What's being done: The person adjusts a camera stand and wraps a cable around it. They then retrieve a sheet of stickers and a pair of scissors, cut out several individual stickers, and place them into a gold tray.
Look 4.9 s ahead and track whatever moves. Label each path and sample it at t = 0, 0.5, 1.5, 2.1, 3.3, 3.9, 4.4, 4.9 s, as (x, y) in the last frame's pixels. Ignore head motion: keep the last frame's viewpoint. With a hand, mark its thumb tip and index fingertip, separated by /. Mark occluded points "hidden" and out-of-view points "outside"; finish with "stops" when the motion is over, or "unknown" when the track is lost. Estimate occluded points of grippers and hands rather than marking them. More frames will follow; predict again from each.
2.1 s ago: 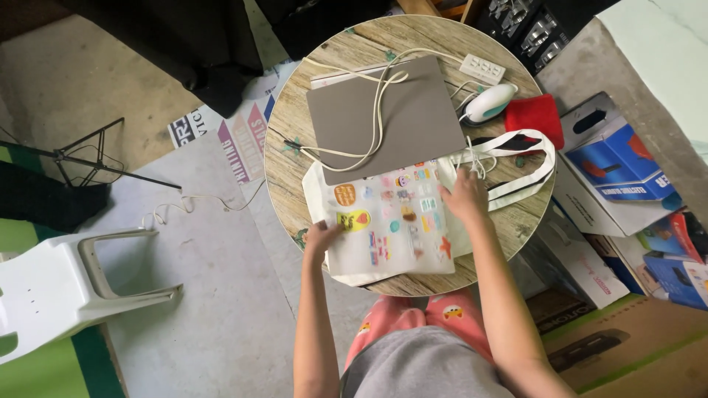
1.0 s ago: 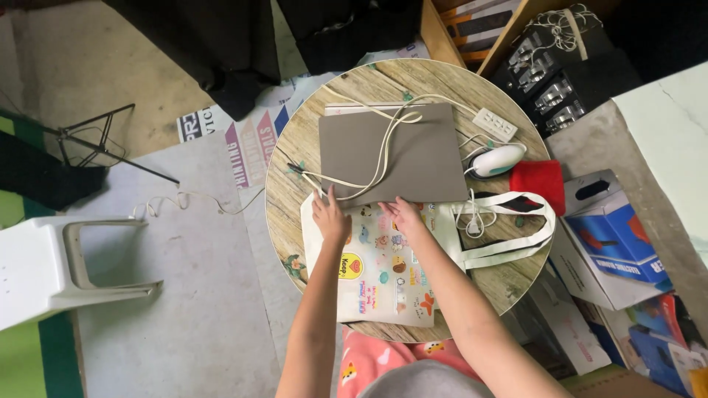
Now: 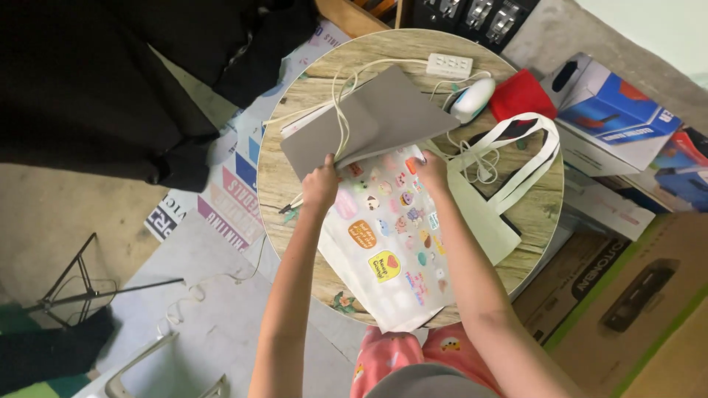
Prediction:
translucent sticker sheet: (389, 227) (386, 220) (438, 144) (410, 170) (380, 161) (356, 166) stops
gray flat pad: (371, 124) (373, 140) (351, 161) (311, 179) (311, 179) (311, 179) (311, 179) hidden
left hand: (330, 170)/(329, 157) (332, 180)/(332, 161) (351, 206)/(354, 185) (345, 191)/(354, 181) (374, 223)/(353, 212) (414, 254)/(413, 240) (505, 322)/(511, 306) outside
right hand: (412, 159)/(422, 159) (410, 140)/(409, 132) (521, 68)/(520, 44) (465, 127)/(472, 123) (439, 223)/(453, 203) (425, 268)/(429, 246) (502, 335)/(515, 311) outside

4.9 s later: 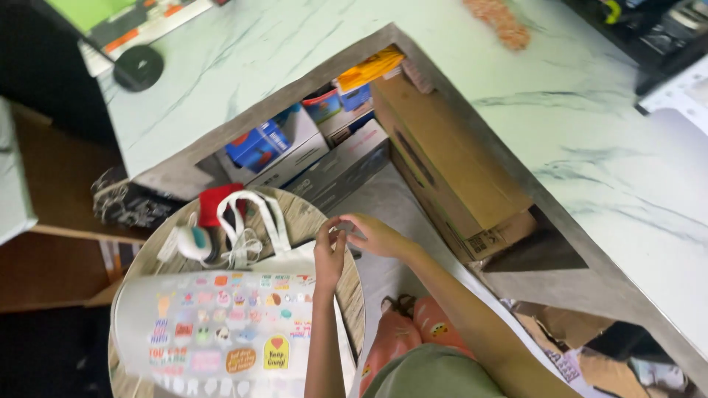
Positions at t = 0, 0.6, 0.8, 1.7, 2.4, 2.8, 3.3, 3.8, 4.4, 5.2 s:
left hand: (342, 232)/(336, 219) (458, 172)/(457, 154) (495, 129)/(496, 110) outside outside outside outside (544, 27)/(555, 23) outside outside
right hand: (347, 240)/(340, 218) (463, 180)/(462, 155) (503, 136)/(502, 111) outside outside outside (556, 4)/outside (551, 21)/(569, 17) (569, 31)/(554, 43) (603, 7)/(595, 24)

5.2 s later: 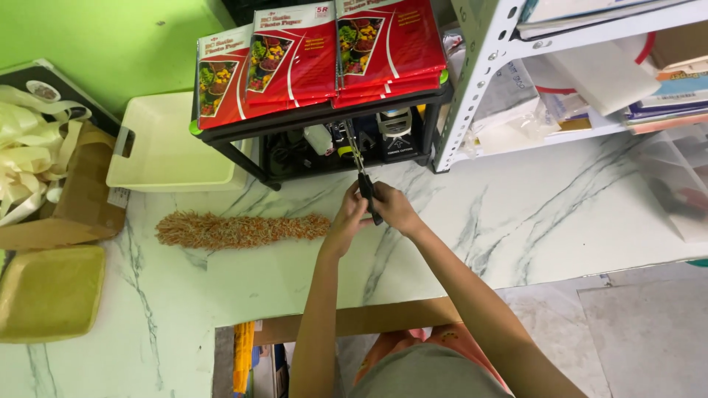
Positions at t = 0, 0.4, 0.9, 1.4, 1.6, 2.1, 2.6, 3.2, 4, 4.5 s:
black-handled scissors: (364, 179) (365, 142) (390, 120) (390, 120) (390, 120) hidden hidden hidden hidden hidden
left hand: (358, 196)/(362, 180) (351, 146)/(361, 145) (377, 177)/(375, 162) (506, 210)/(515, 188) (581, 222)/(596, 202) outside outside outside outside outside
right hand: (364, 196)/(369, 201) (369, 159)/(378, 143) (381, 190)/(384, 159) (525, 217)/(532, 187) (602, 229)/(614, 199) outside outside outside outside outside

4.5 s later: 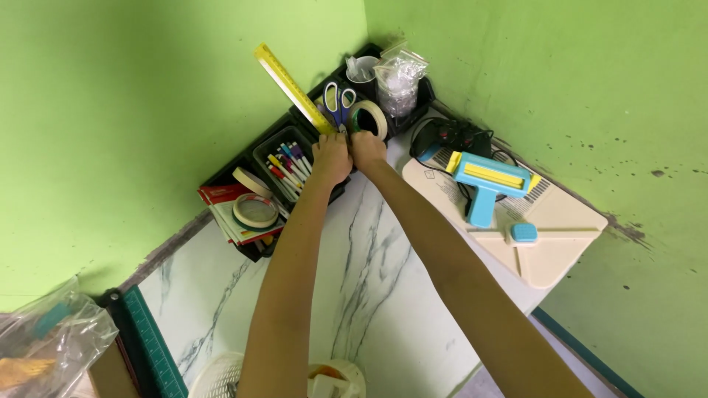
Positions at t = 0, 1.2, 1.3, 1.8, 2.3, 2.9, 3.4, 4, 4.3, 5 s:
blue-handled scissors: (338, 111) outside outside outside outside outside outside outside outside outside
left hand: (346, 155)/(341, 138) outside outside outside outside outside outside outside outside outside
right hand: (353, 145)/(355, 145) outside outside outside outside outside outside outside outside outside

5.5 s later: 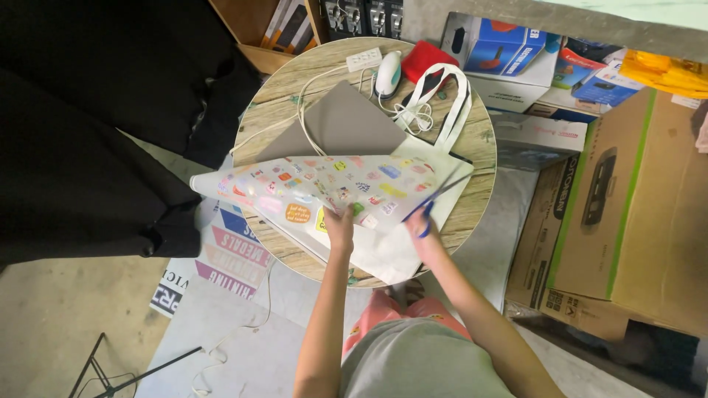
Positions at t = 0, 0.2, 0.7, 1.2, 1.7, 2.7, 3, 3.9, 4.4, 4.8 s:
translucent sticker sheet: (321, 188) (333, 188) (362, 100) (345, 143) (344, 148) (323, 163) (320, 161) (312, 159) (322, 162) (321, 164)
blue-handled scissors: (431, 200) (451, 183) (472, 141) (447, 210) (445, 222) (425, 244) (424, 246) (408, 283) (404, 272) (404, 275)
left hand: (352, 205)/(337, 195) (347, 198)/(338, 187) (301, 143)/(282, 126) (315, 225)/(324, 224) (343, 238)/(342, 232) (377, 250)/(380, 246) (377, 250)/(378, 244) (372, 234)/(370, 228) (379, 246)/(377, 240) (379, 248)/(377, 243)
right hand: (421, 208)/(404, 198) (444, 169)/(435, 166) (431, 153)/(430, 121) (419, 212)/(422, 204) (420, 218)/(421, 215) (407, 251)/(405, 253) (408, 253)/(405, 254) (405, 293)/(405, 307) (400, 281)/(397, 297) (401, 283)/(398, 299)

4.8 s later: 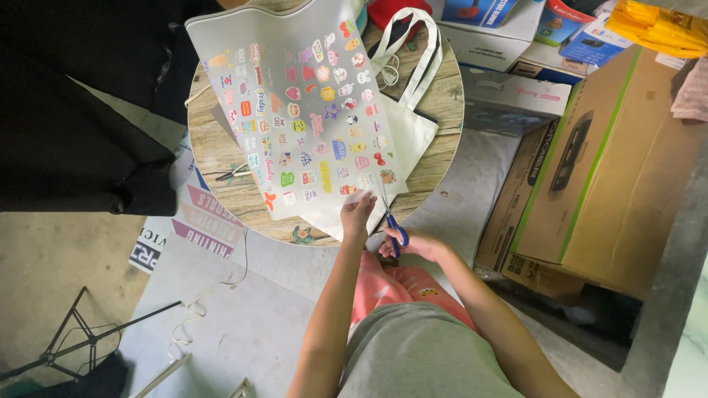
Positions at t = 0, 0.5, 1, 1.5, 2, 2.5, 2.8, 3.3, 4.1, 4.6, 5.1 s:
translucent sticker sheet: (297, 108) (298, 108) (296, 106) (296, 106) (295, 111) (298, 117) stops
blue-handled scissors: (389, 218) (388, 216) (386, 212) (384, 212) (387, 208) (387, 205) (388, 206) (389, 201) (388, 192) (387, 184) (387, 175)
left hand: (366, 195)/(364, 191) (368, 197)/(366, 194) (368, 195)/(367, 194) (368, 196)/(364, 190) (371, 198)/(372, 197) (374, 202)/(375, 200) (374, 205)/(375, 207) (375, 211)/(377, 214) stops
right hand: (386, 226)/(386, 242) (384, 224)/(384, 239) (383, 220)/(384, 236) (382, 222)/(383, 238) (383, 216)/(385, 233) (382, 210)/(384, 226) (384, 210)/(385, 226) (385, 202)/(387, 218) (383, 195)/(383, 208) (382, 187)/(380, 199) (379, 178)/(381, 193)

